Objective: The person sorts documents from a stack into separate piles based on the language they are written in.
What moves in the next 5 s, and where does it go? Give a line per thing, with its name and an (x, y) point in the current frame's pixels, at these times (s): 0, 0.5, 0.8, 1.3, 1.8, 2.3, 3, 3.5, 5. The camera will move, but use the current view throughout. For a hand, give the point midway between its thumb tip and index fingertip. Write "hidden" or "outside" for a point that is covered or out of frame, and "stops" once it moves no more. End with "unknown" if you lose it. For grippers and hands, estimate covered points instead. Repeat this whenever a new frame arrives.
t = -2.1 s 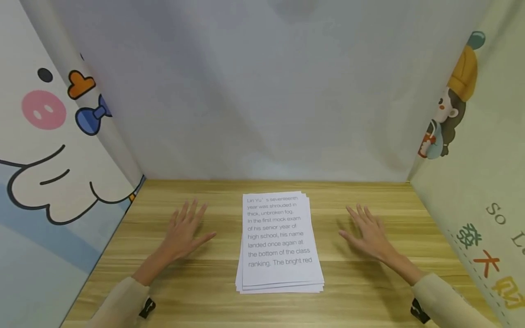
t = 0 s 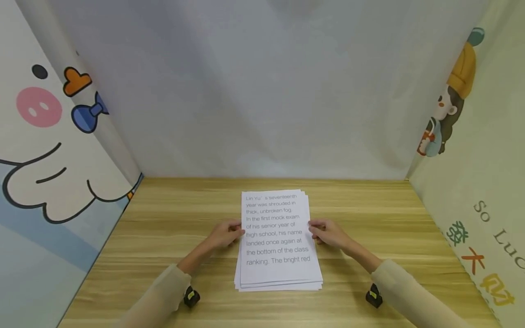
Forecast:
white sheet with English text: (276, 233) (276, 234) (275, 235) (275, 235) (271, 234) (260, 231) (242, 230) (227, 232) (193, 238)
left hand: (243, 224) (242, 222) (243, 225) (241, 227) (236, 226) (224, 225) (206, 225) (193, 227) (161, 231)
right hand: (303, 222) (303, 224) (301, 225) (304, 228) (301, 231) (291, 228) (274, 228) (260, 227) (227, 231)

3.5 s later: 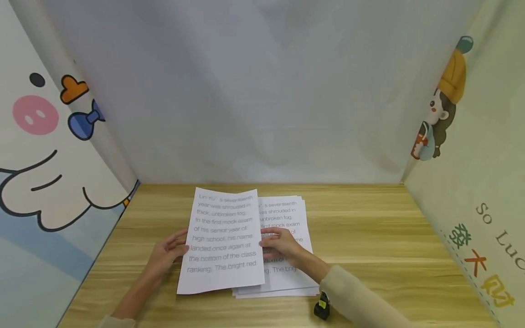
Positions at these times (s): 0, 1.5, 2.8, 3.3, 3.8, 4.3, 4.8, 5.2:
white sheet with English text: (224, 238) (189, 244) stops
left hand: (190, 233) (157, 238) (165, 234) (186, 232) (204, 234) (216, 237) (229, 236) (235, 238)
right hand: (257, 232) (224, 236) (251, 232) (277, 229) (301, 226) (312, 230) (311, 234) (307, 236)

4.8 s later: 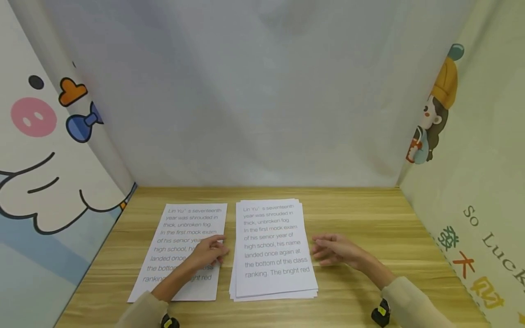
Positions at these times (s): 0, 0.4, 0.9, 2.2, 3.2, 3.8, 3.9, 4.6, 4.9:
white sheet with English text: (272, 244) (272, 244) (272, 245) (276, 245) (274, 238) (272, 240) (271, 241) (257, 242) (248, 241)
left hand: (226, 239) (233, 241) (235, 241) (242, 238) (237, 238) (236, 235) (236, 235) (222, 235) (213, 235)
right hand: (308, 236) (304, 238) (303, 239) (300, 241) (297, 241) (297, 240) (297, 240) (288, 240) (280, 238)

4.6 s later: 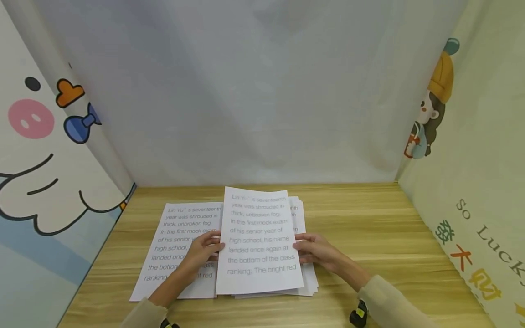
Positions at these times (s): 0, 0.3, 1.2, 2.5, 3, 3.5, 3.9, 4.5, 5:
white sheet with English text: (258, 240) (248, 239) (212, 235) (186, 241) (187, 244) stops
left hand: (222, 234) (213, 234) (179, 230) (155, 233) (152, 237) (150, 235) (181, 232) (215, 230) (224, 233)
right hand: (288, 237) (280, 235) (246, 232) (218, 236) (222, 240) (228, 237) (247, 234) (285, 227) (301, 230)

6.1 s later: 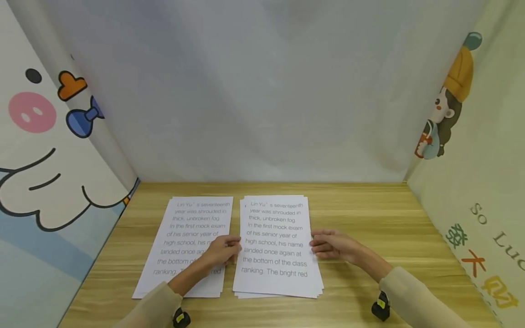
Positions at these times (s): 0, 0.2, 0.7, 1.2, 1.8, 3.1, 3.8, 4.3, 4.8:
white sheet with English text: (276, 242) (277, 242) (280, 242) (279, 242) (281, 240) (261, 241) (238, 241) (222, 238) (204, 236)
left hand: (240, 238) (240, 239) (242, 239) (241, 240) (242, 236) (224, 234) (202, 234) (187, 231) (169, 228)
right hand: (307, 231) (306, 232) (305, 233) (307, 232) (310, 230) (291, 235) (270, 235) (254, 231) (239, 230)

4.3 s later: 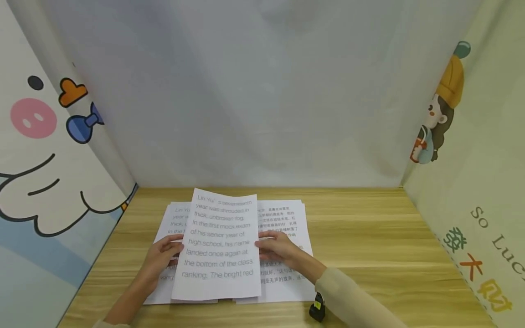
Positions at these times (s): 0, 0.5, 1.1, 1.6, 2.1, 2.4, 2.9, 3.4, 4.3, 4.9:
white sheet with English text: (221, 243) (202, 241) (188, 245) stops
left hand: (185, 236) (167, 233) (156, 235) (154, 241) (154, 237) (166, 236) (188, 238) (215, 242) (238, 248) (239, 246)
right hand: (253, 236) (237, 235) (225, 235) (226, 239) (234, 239) (242, 238) (257, 238) (279, 238) (305, 238) (305, 238)

